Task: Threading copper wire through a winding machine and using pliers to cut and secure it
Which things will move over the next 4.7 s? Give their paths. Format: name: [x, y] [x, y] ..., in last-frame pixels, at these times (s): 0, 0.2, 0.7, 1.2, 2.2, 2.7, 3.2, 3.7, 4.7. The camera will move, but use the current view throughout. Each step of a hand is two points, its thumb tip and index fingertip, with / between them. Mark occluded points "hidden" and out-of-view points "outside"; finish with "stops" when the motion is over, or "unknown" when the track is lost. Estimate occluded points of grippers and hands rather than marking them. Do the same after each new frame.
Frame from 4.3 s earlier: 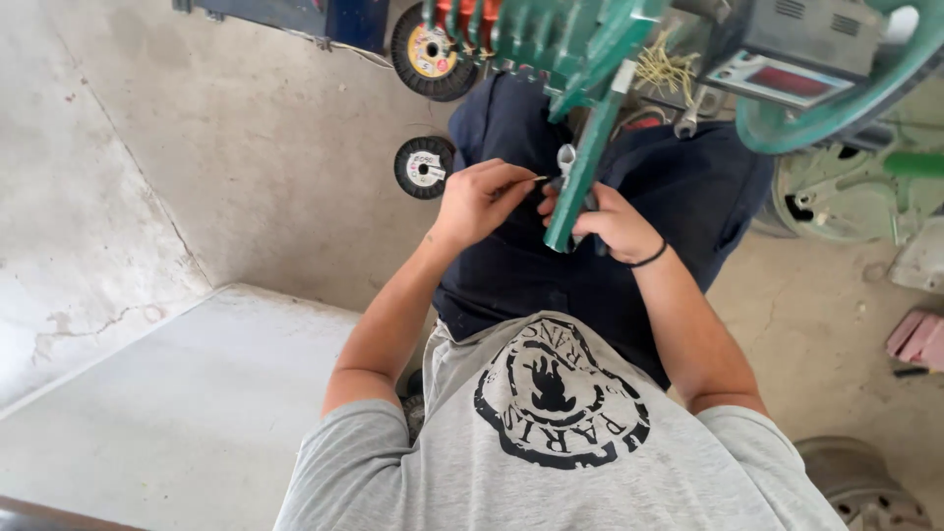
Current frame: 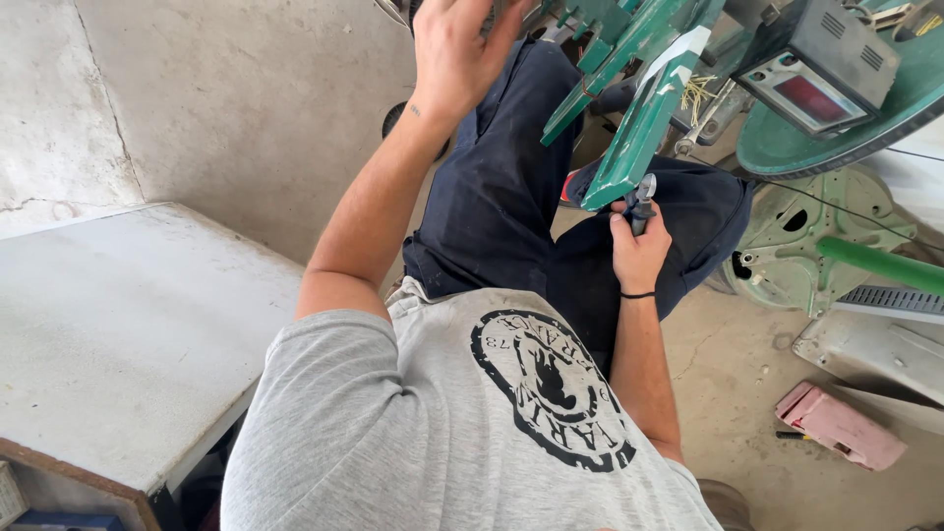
black-handled cutting pliers: [642, 205] [635, 205] [656, 260] [530, 288] [549, 235] [538, 215] [539, 214] [538, 213] [613, 203]
green winding arm with copper coils: [637, 41] [635, 43] [631, 41] [637, 38] [622, 38] [612, 50] [616, 51] [616, 56] [639, 31]
bunch of yellow tie strands: hidden hidden hidden outside [493, 29] [511, 11] [510, 14] [513, 20] [502, 15]
left hand: [520, 1]/outside [529, 46]/outside [527, 20]/outside [511, 36]/[512, 4] [481, 64]/[489, 84] [516, 33]/outside [508, 12]/[495, 40] [479, 58]/outside [500, 32]/[513, 71]
right hand: [618, 218]/[620, 206] [613, 215]/[616, 206] [621, 272]/[709, 178] [517, 305]/[509, 226] [529, 246]/[541, 192] [526, 225]/[530, 176] [525, 224]/[531, 175] [525, 224]/[531, 175] [606, 205]/[597, 178]

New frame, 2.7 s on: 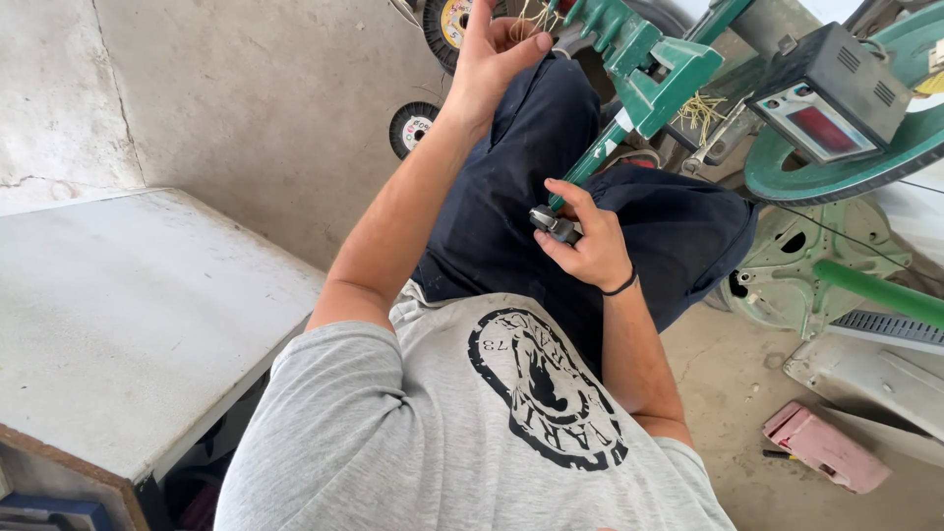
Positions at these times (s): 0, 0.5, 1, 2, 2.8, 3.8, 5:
black-handled cutting pliers: [555, 224] [555, 224] [555, 223] [629, 216] [568, 76] [563, 62] [534, 60]
green winding arm with copper coils: [643, 66] [647, 67] [647, 72] [677, 47] stops
bunch of yellow tie strands: [540, 21] [540, 24] [542, 29] [534, 24] [541, 25] [539, 23] [517, 17]
left hand: [545, 42]/outside [539, 22]/[524, 48] [507, 65]/[481, 5] [532, 41]/[540, 80] [539, 43]/[528, 88] [536, 42]/[529, 88] [504, 20]/[512, 72]
right hand: [541, 234]/[549, 185] [541, 232]/[550, 184] [541, 232]/[550, 184] [622, 219]/[614, 190] [545, 113]/[541, 79] [545, 82]/[529, 44] [507, 69]/[507, 17]

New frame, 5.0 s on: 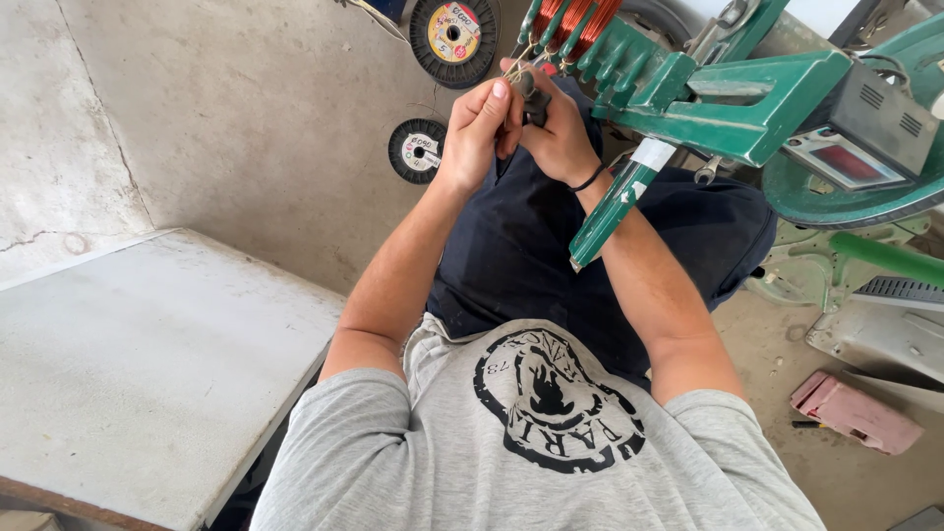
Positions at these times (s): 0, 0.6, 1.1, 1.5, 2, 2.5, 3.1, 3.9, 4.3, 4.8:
black-handled cutting pliers: [534, 103] [534, 94] [600, 187] [658, 243] [664, 232] [849, 196] [863, 157] hidden hidden hidden
green winding arm with copper coils: [681, 96] [681, 96] [681, 96] [681, 96] [701, 82] [729, 91] [761, 85] [711, 88] [716, 80] [758, 87]
bunch of yellow tie strands: [515, 74] [515, 70] [566, 163] hidden hidden hidden hidden hidden hidden hidden
copper wire end: hidden hidden hidden hidden hidden hidden hidden [654, 140] [654, 140] [608, 138]
left hand: [503, 82]/[515, 125] [502, 86]/[518, 125] [562, 178]/[543, 193] [702, 134]/[715, 103] [638, 209]/[635, 206] [605, 203]/[600, 187] [624, 202]/[614, 159] [608, 202]/[598, 155] [635, 156]/[620, 74] [671, 221]/[674, 210]
right hand: [507, 114]/[502, 65] [509, 101]/[498, 70] [581, 233]/[577, 199] [629, 257]/[647, 218] [639, 238]/[657, 211] [820, 185]/[857, 172] [827, 129]/[853, 132] [827, 125]/[828, 125] [819, 156]/[825, 153] [683, 217]/[645, 211]

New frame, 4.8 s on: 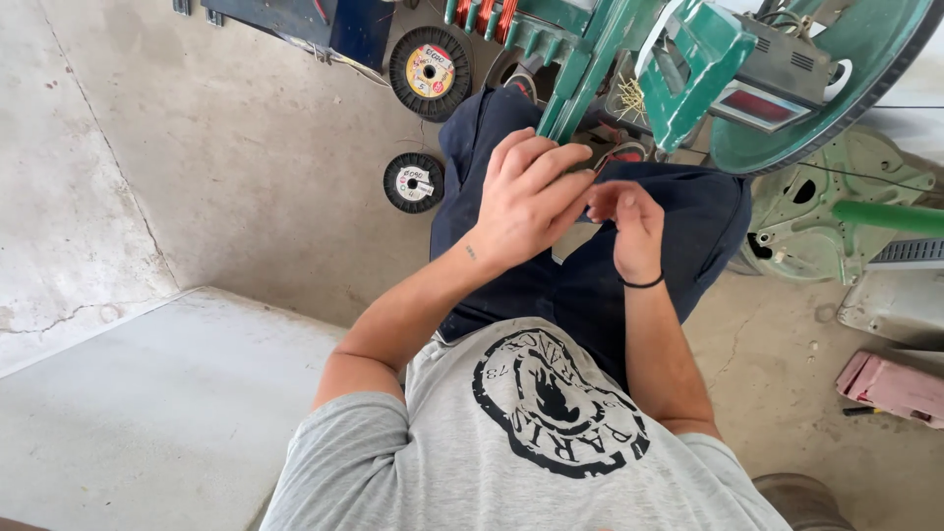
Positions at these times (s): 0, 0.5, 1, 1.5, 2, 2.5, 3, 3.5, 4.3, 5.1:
green winding arm with copper coils: [597, 41] [569, 1] stops
copper wire end: [531, 123] [505, 129] [467, 250] [484, 114] [453, 84] [465, 71] [512, 47] [448, 74] [453, 50] [460, 51]
left hand: [596, 185]/[596, 175] [511, 190]/[512, 164] [484, 213]/[503, 194] [545, 157]/[564, 137] [516, 97]/[554, 61] [513, 41]/[527, 4] [483, 46]/[513, 32] [480, 52]/[496, 23] [495, 80]/[492, 80] [494, 87]/[502, 82]
right hand: [629, 190]/[597, 192] [508, 188]/[502, 184] [512, 323]/[518, 319] [487, 59]/[507, 45] [480, 134]/[480, 115] [502, 128]/[510, 137] [569, 21]/[636, 13] [465, 70]/[470, 69] [485, 87]/[480, 71] [471, 81]/[479, 84]

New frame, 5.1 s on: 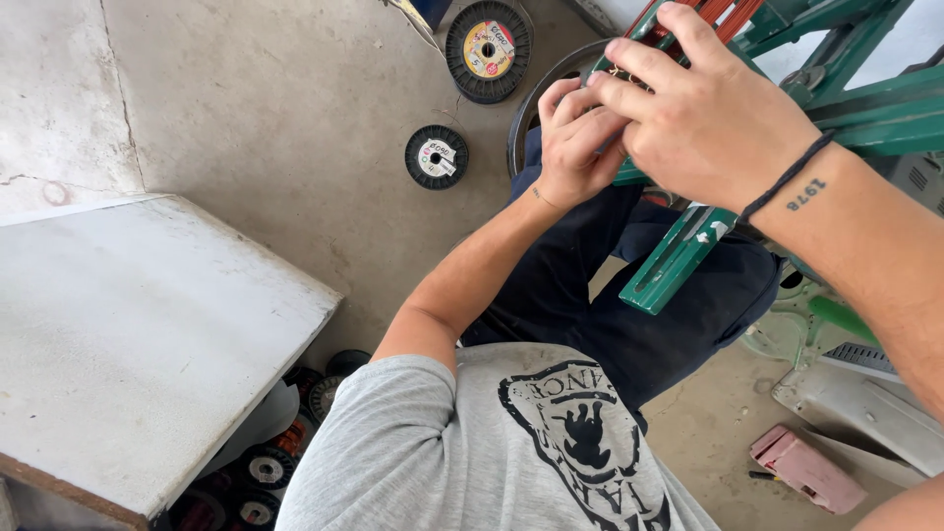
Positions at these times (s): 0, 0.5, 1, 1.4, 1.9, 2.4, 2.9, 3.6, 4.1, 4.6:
green winding arm with copper coils: [819, 81] [752, 137] [749, 156] [677, 137] [702, 151] [699, 141] [714, 116] [782, 80] [726, 87] [730, 91]
copper wire end: [619, 77] [673, 105] [665, 110] [642, 136] [680, 157] [689, 155] hidden hidden hidden hidden
copper wire end: hidden hidden hidden hidden hidden hidden hidden hidden [520, 86] [526, 154]
left hand: [626, 121]/[635, 117] [640, 117]/[642, 106] [632, 116]/[644, 102] [612, 167]/[604, 128] [647, 207]/[650, 189] [649, 203]/[658, 208] [602, 131]/[613, 113] [646, 6]/[627, 16] [467, 100]/[485, 100] [491, 185]/[504, 185]
right hand: [627, 115]/[627, 118] [756, 312]/[755, 296] [646, 310]/[639, 304] [678, 193]/[690, 161] [693, 176]/[716, 150] [714, 170]/[709, 164] [752, 179]/[716, 190] [587, 224]/[628, 174] [591, 211]/[618, 170] [592, 201]/[619, 162]

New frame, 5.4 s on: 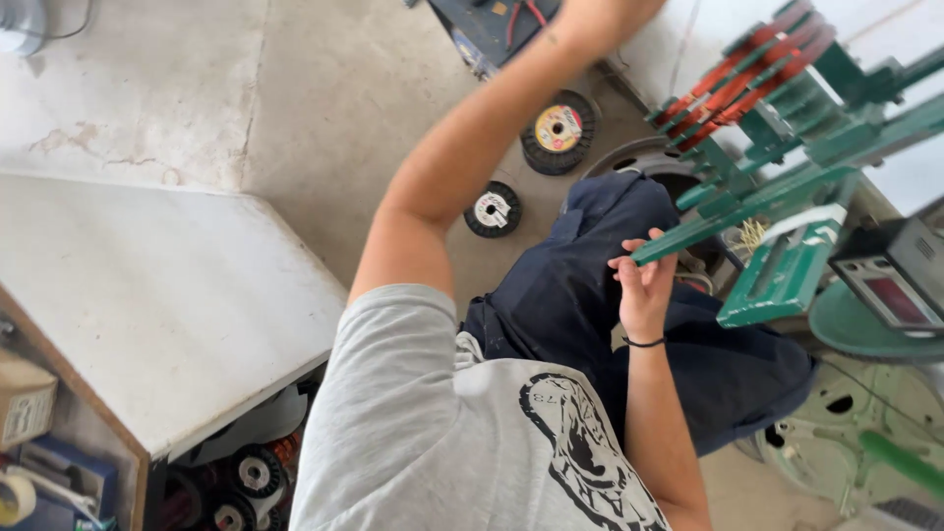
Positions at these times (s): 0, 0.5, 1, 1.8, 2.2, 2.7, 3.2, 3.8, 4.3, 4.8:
green winding arm with copper coils: [797, 162] [772, 172] [761, 170] [759, 161] [762, 162] [756, 165] [772, 174] [762, 179] [718, 165] [702, 173]
copper wire end: [583, 152] [585, 149] [608, 131] [646, 102] [626, 58] [631, 62] [659, 67] [659, 67] [659, 67] hidden
steel wrench: [776, 284] [776, 284] [776, 284] [776, 284] [776, 284] [776, 284] [776, 284] [769, 280] [705, 322] [745, 253]
right hand: [627, 260]/[651, 233] [624, 258]/[649, 230] [624, 263]/[649, 233] [623, 263]/[648, 231] [620, 263]/[642, 233] [624, 265]/[647, 234] [672, 279]/[684, 264] [757, 286]/[741, 292] [672, 359]/[683, 325] [742, 272]/[715, 249]

